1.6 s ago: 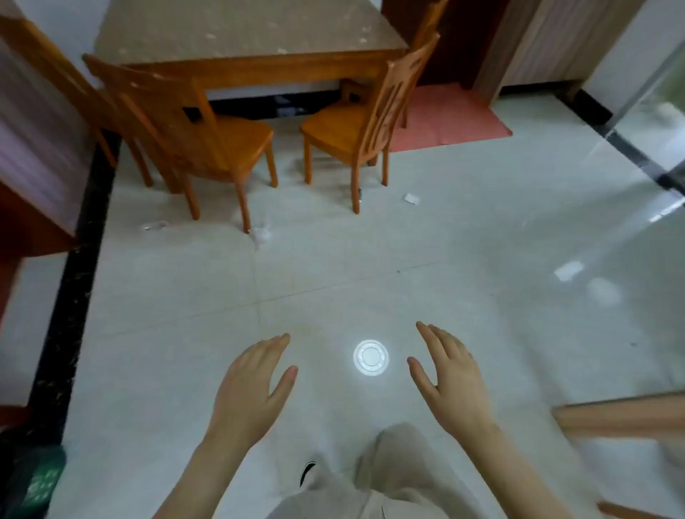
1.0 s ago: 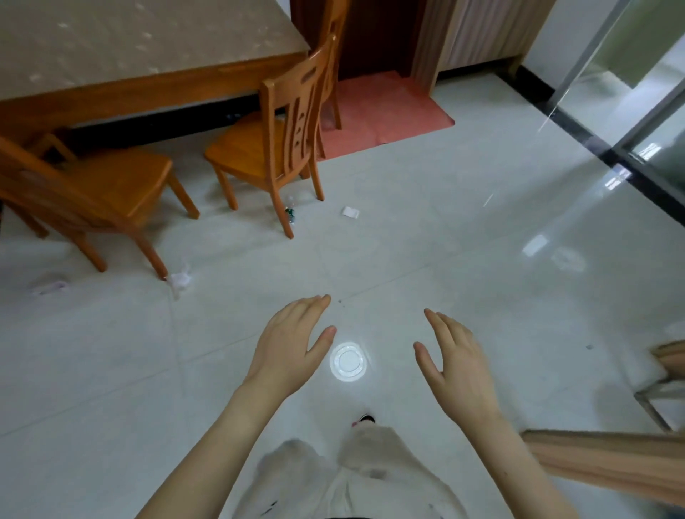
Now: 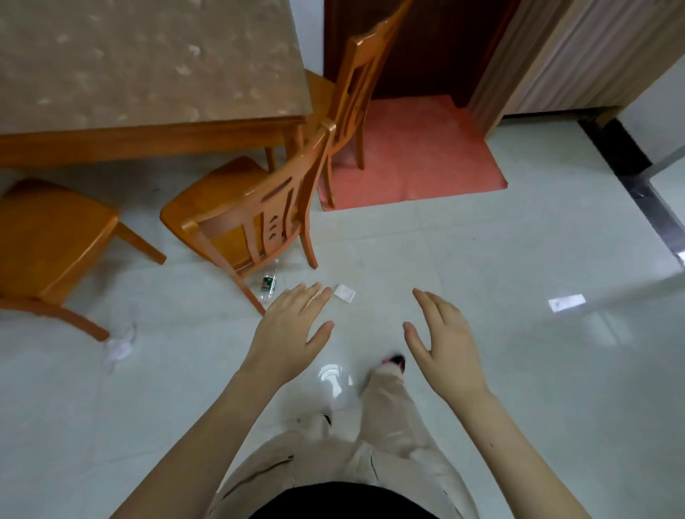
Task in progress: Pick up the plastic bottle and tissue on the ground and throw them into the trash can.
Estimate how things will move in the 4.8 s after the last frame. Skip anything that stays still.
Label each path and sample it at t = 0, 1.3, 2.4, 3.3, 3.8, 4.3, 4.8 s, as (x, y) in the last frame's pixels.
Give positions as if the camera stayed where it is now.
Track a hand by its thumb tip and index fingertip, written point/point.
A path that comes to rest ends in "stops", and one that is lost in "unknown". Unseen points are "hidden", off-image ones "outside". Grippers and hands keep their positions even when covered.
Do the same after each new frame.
clear plastic bottle with green label: (269, 282) (269, 282) (273, 277) (336, 238) (296, 267) outside outside
white folded tissue: (345, 292) (345, 292) (312, 287) (380, 242) (362, 228) outside outside
left hand: (329, 320)/(326, 291) (303, 285)/(292, 277) (281, 290)/(267, 275) (353, 258)/(328, 238) (338, 299)/(282, 283) outside outside
right hand: (410, 322)/(416, 294) (337, 286)/(336, 277) (314, 286)/(310, 278) (381, 242)/(380, 233) (363, 232)/(349, 211) outside outside

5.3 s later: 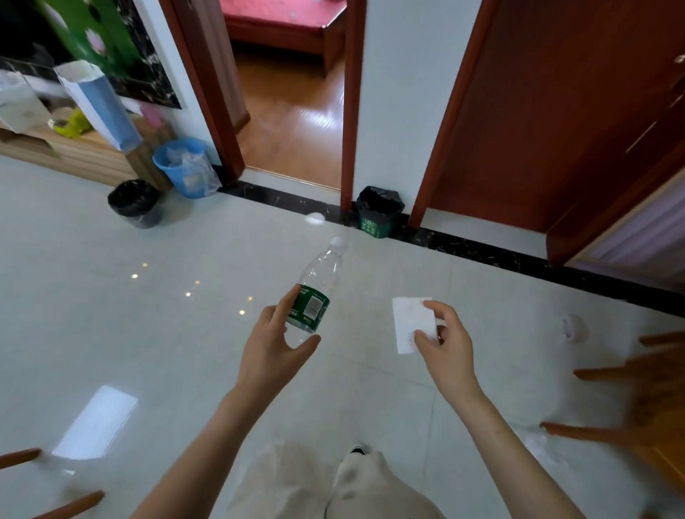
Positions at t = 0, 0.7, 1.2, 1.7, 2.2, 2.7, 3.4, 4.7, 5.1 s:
clear plastic bottle with green label: (315, 293) (333, 130) (366, 109) (369, 142) (369, 190) (374, 194) (374, 190) hidden hidden
white folded tissue: (414, 324) (387, 157) (399, 122) (393, 152) (388, 197) (392, 199) (389, 197) hidden hidden
left hand: (317, 337)/(297, 284) (328, 153)/(322, 122) (362, 123)/(358, 104) (360, 151)/(360, 140) (364, 199)/(362, 189) (373, 200)/(367, 194) (369, 193)/(365, 189) (392, 75)/(400, 78) (407, 96)/(421, 105)
right hand: (419, 335)/(423, 306) (389, 161)/(395, 146) (402, 126)/(406, 115) (394, 154)/(399, 148) (389, 200)/(393, 194) (393, 201)/(396, 196) (390, 199)/(393, 194) (413, 86)/(425, 93) (416, 130)/(433, 145)

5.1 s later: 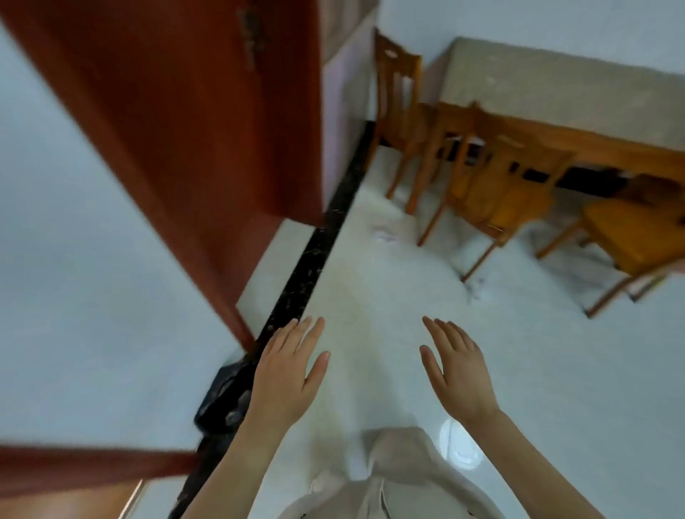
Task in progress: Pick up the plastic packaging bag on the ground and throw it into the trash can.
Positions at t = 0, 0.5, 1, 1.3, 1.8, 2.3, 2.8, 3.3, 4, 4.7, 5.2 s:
crumpled clear plastic bag: (476, 289) (476, 289) (476, 289) (476, 289) (476, 289) (476, 289) (459, 282) (431, 253) (417, 252) (420, 256) (425, 235)
flat clear packaging bag with purple print: (384, 235) (384, 235) (384, 235) (384, 235) (384, 235) (384, 235) (384, 235) (384, 235) (390, 241) (399, 245) (400, 226)
left hand: (325, 348)/(321, 323) (514, 296)/(502, 278) (549, 237)/(536, 228) (510, 201)/(500, 197) (466, 220)/(462, 217) (437, 268)/(437, 262) (432, 260)/(430, 254) (399, 246)/(396, 239) (388, 242)/(388, 233) (399, 250)/(395, 239) (402, 233)/(393, 222)
right hand: (425, 345)/(426, 322) (615, 336)/(612, 322) (609, 262)/(605, 255) (555, 230)/(559, 226) (502, 247)/(509, 242) (469, 284)/(477, 278) (457, 283)/(460, 279) (429, 256)/(431, 250) (415, 254)/(417, 248) (418, 257)/(420, 252) (423, 236)/(426, 231)

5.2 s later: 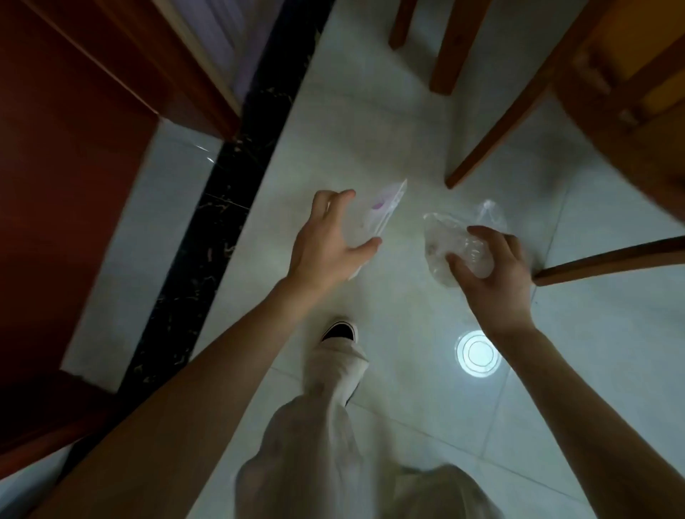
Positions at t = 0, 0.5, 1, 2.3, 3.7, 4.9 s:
crumpled clear plastic bag: (460, 246) hidden hidden outside hidden hidden
flat clear packaging bag with purple print: (372, 217) hidden hidden outside outside hidden

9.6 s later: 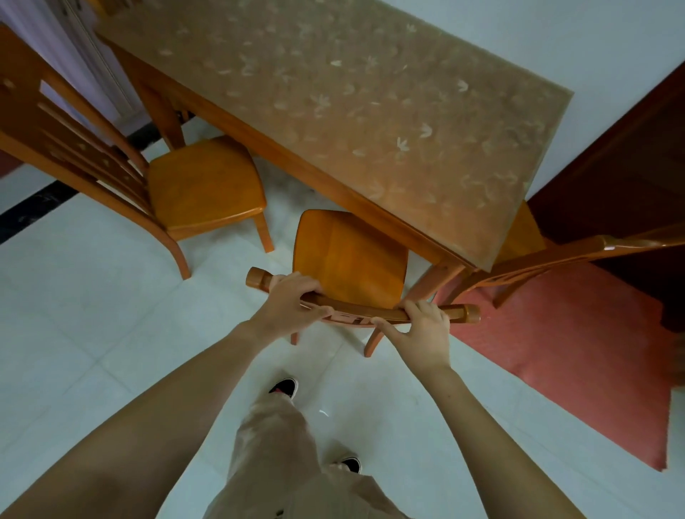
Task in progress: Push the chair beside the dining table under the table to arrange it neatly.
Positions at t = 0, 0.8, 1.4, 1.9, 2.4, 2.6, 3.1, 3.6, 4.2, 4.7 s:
wooden dining chair: (353, 287) (343, 264) (344, 250) (342, 250) (342, 229) stops
left hand: (334, 305)/(324, 302) (295, 221)/(290, 218) (298, 181)/(295, 180) (300, 180)/(296, 177) (292, 169)/(296, 160) (269, 170)/(276, 155) (105, 324)/(109, 307) outside outside outside
right hand: (376, 316)/(393, 319) (330, 242)/(341, 246) (326, 198)/(339, 210) (329, 197)/(340, 208) (327, 199)/(342, 190) (312, 202)/(328, 189) (187, 295)/(198, 279) outside outside outside

